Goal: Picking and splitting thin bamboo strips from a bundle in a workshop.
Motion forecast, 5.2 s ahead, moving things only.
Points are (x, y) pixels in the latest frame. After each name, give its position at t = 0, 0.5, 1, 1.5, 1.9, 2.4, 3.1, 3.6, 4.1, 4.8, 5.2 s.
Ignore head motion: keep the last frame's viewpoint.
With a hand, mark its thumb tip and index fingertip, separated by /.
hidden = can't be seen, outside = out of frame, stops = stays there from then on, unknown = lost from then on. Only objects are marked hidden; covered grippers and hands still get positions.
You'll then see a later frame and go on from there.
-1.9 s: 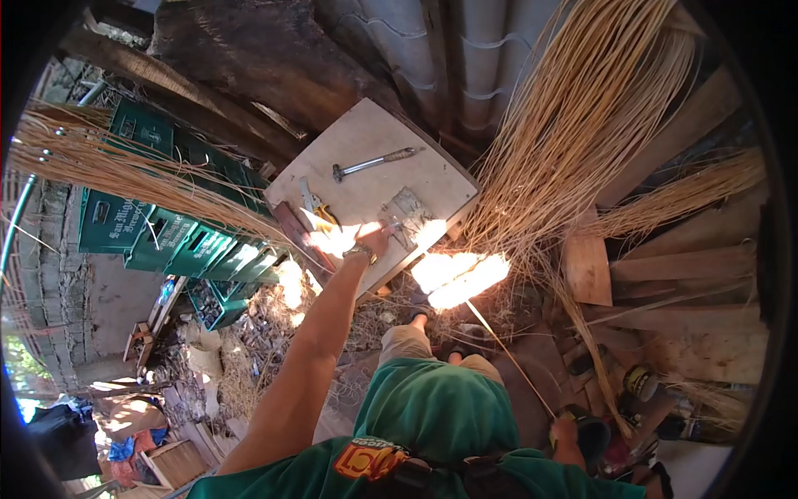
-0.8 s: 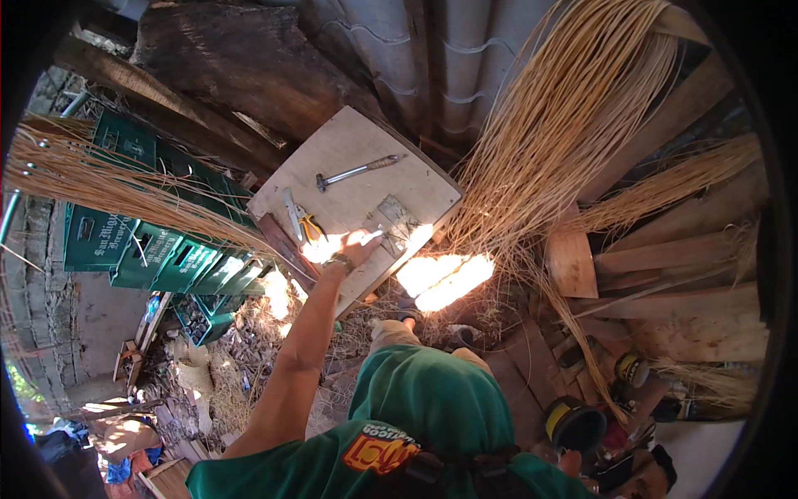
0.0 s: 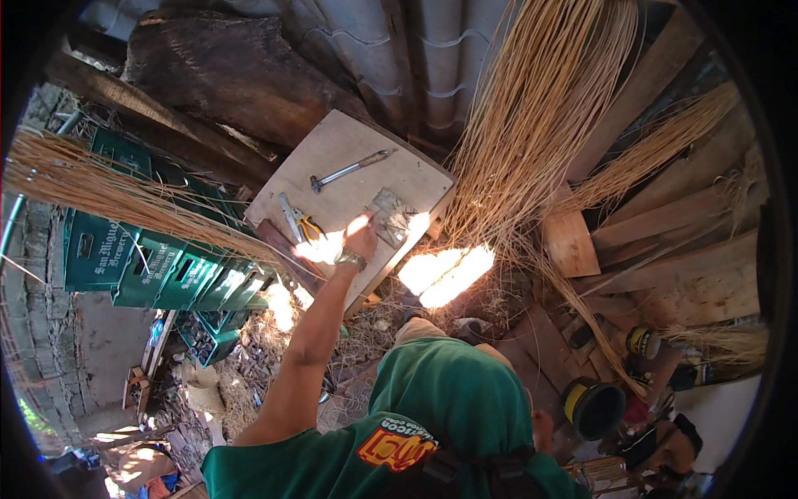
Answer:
long thin bamboo strip: (452, 288) (491, 293) (470, 311) (547, 253) (587, 203) (629, 104) (642, 27) (600, 116) hidden hidden hidden
long thin bamboo strip: hidden hidden hidden hidden hidden hidden hidden hidden hidden (271, 235) (264, 202)
small metal blade: (373, 216) hidden hidden hidden hidden hidden (571, 18) hidden hidden hidden hidden
left hand: (374, 222)/(373, 216) (275, 372)/(256, 359) (353, 351)/(346, 359) (317, 363)/(308, 363) (376, 308)/(364, 304) (573, 120)/(567, 115) (594, 31)/(592, 41) (485, 219)/(483, 215) (477, 274)/(475, 276) (316, 259)/(309, 258) (368, 260)/(372, 262)
right hand: (534, 412)/(532, 418) (496, 331)/(499, 332) (511, 301)/(502, 293) (690, 208)/(691, 204) (638, 180)/(638, 176) (683, 135)/(679, 131) (643, 89)/(638, 91) (587, 265)/(585, 272) (562, 266)/(564, 271) (510, 284)/(509, 285) (386, 282)/(389, 273)

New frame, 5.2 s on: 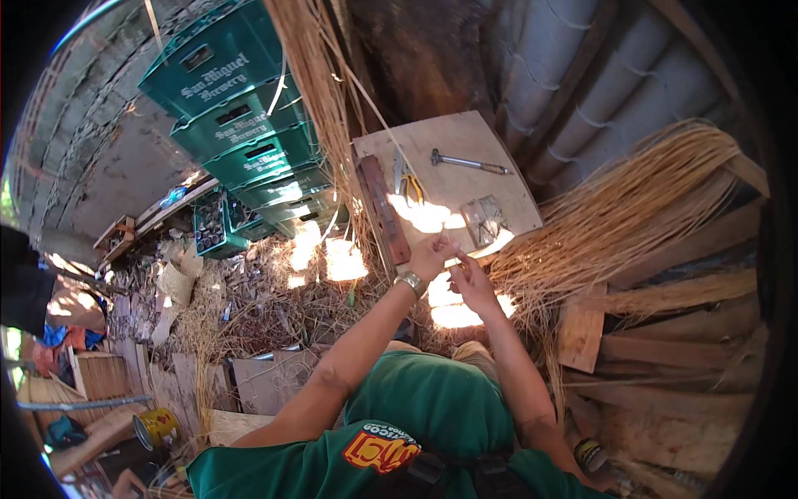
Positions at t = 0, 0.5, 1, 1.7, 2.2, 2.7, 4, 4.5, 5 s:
long thin bamboo strip: (393, 140) (396, 144) (391, 125) (431, 184) (462, 202) (459, 144) (455, 229) (470, 236) (481, 342)
small metal blade: hidden hidden hidden hidden hidden hidden (441, 210) (461, 232) (461, 225)
left hand: (451, 242)/(451, 246) (372, 82)/(370, 85) (473, 238)/(470, 236) (447, 189)/(447, 195) (529, 167)/(527, 164) (451, 168)/(450, 167) (446, 210)/(444, 220) (460, 235)/(453, 238) (459, 227)/(449, 229)
right hand: (456, 269)/(458, 264) (534, 426)/(537, 429) (543, 382)/(552, 379) (551, 401)/(548, 407) (540, 424)/(537, 423) (493, 241)/(490, 244) (482, 259)/(478, 263) (482, 263)/(475, 269) (518, 470)/(522, 476)

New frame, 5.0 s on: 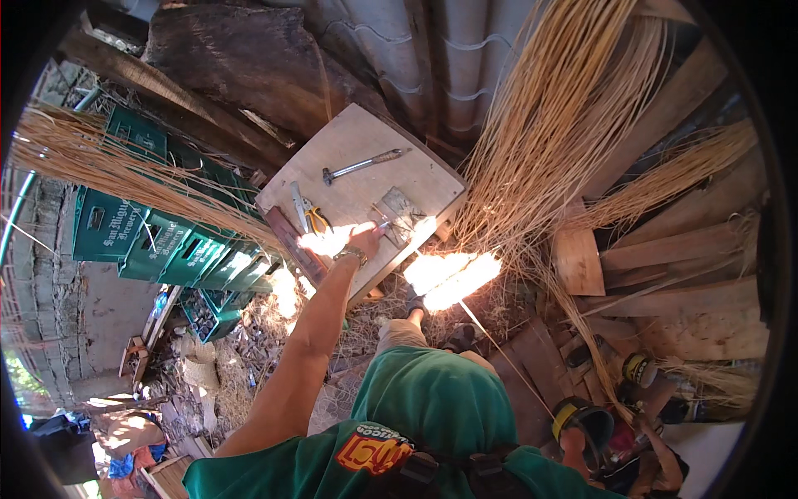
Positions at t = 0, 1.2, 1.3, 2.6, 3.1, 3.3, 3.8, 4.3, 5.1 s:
long thin bamboo strip: (471, 314) hidden hidden (690, 84) hidden hidden hidden hidden hidden
bundle of flat bamboo strips: (140, 178) (140, 178) (140, 178) (140, 178) (140, 178) (140, 178) (140, 178) (140, 178) (130, 205)
small metal blade: (383, 226) (372, 262) (380, 279) hidden hidden hidden hidden hidden hidden
left hand: (381, 229)/(374, 235) (390, 262)/(377, 268) (406, 275)/(394, 279) (471, 143)/(469, 115) (677, 97)/(658, 60) (706, 82)/(700, 64) outside (437, 257)/(435, 255) (227, 203)/(209, 216)
right hand: (557, 424)/(565, 428) (550, 398)/(553, 396) (535, 387)/(538, 386) unknown

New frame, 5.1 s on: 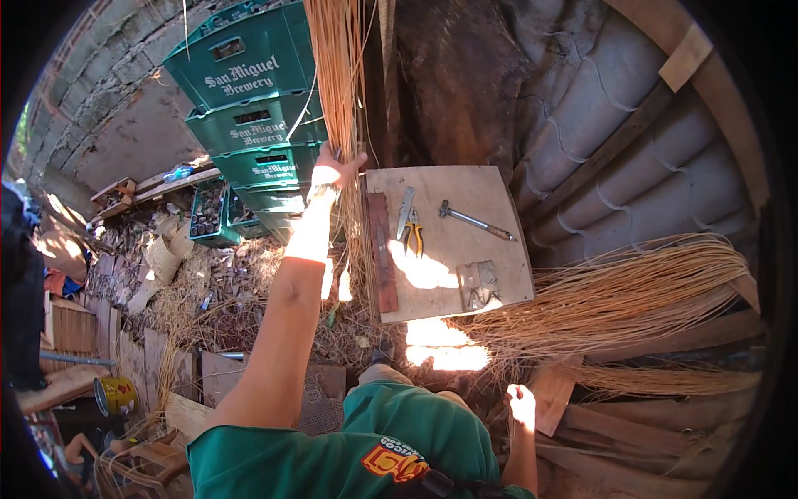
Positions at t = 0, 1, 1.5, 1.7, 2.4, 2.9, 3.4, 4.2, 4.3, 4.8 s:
long thin bamboo strip: hidden (339, 223) (330, 256) (335, 270) (393, 351) (370, 357) (257, 338) (317, 377) (339, 391) (402, 350)
bundle of flat bamboo strips: (338, 81) (249, 154) (233, 136) (257, 136) (379, 76) stops
left hand: (359, 156)/(327, 150) (311, 205)/(310, 218) (267, 165)/(254, 176) (285, 179)/(246, 180) (365, 297)/(352, 296) (324, 255)/(316, 258) (340, 438)/(335, 433) (336, 463)/(328, 463) (339, 457)/(329, 457) (359, 302)/(359, 288)
right hand: (512, 395)/(510, 395) (343, 293)/(344, 285) (380, 315)/(379, 322) (406, 341)/(404, 348) outside (532, 472)/(527, 478) (506, 384)/(505, 383) (339, 347)/(326, 347) (383, 368)/(380, 360) (456, 303)/(451, 302)

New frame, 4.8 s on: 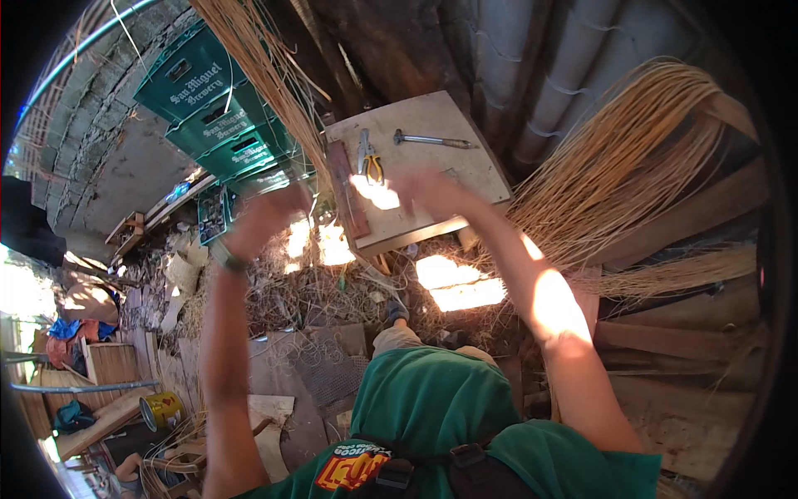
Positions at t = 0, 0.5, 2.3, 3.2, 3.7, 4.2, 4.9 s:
long thin bamboo strip: (355, 249) (503, 125) (422, 170) (424, 171) (431, 234) (443, 222) (437, 233)
small metal blade: hidden hidden (417, 177) (425, 207) (427, 203) stops
left hand: (299, 207)/(303, 200) (397, 167)/(391, 165) (428, 174)/(428, 174) (420, 208)/(414, 215) stops
right hand: (399, 196)/(396, 198) (521, 189)/(516, 183) (444, 214)/(441, 219) (444, 231)/(444, 236) (473, 361)/(476, 364) (448, 247)/(447, 247) (460, 309)/(470, 293)

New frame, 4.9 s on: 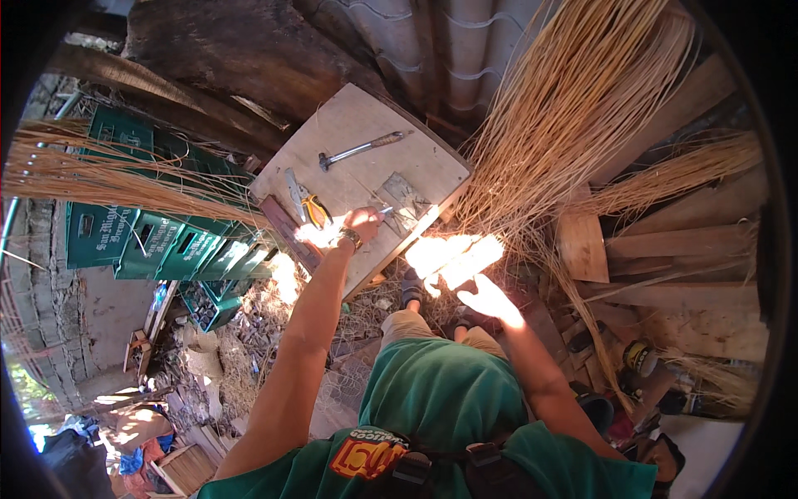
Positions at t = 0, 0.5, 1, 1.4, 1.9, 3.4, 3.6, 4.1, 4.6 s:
long thin bamboo strip: (411, 233) (427, 248) (398, 194) (469, 291) (424, 239) (472, 299) (440, 295) (552, 243) (671, 112)
small metal blade: (384, 211) (388, 210) (404, 204) (388, 210) (400, 207) hidden hidden hidden hidden
left hand: (381, 218)/(376, 225) (384, 216)/(379, 223) (387, 213)/(385, 219) (380, 217)/(374, 225) (397, 212)/(391, 220) (425, 299)/(422, 286) (387, 311)/(382, 308) (294, 346)/(285, 346) (463, 203)/(458, 178)
right hand: (466, 299)/(470, 278) (487, 319)/(485, 316) (465, 265)/(464, 261) (501, 335)/(501, 333) (459, 272)/(463, 264) (456, 326)/(458, 326) (477, 302)/(470, 296) (687, 219)/(679, 217) (728, 140)/(721, 125)

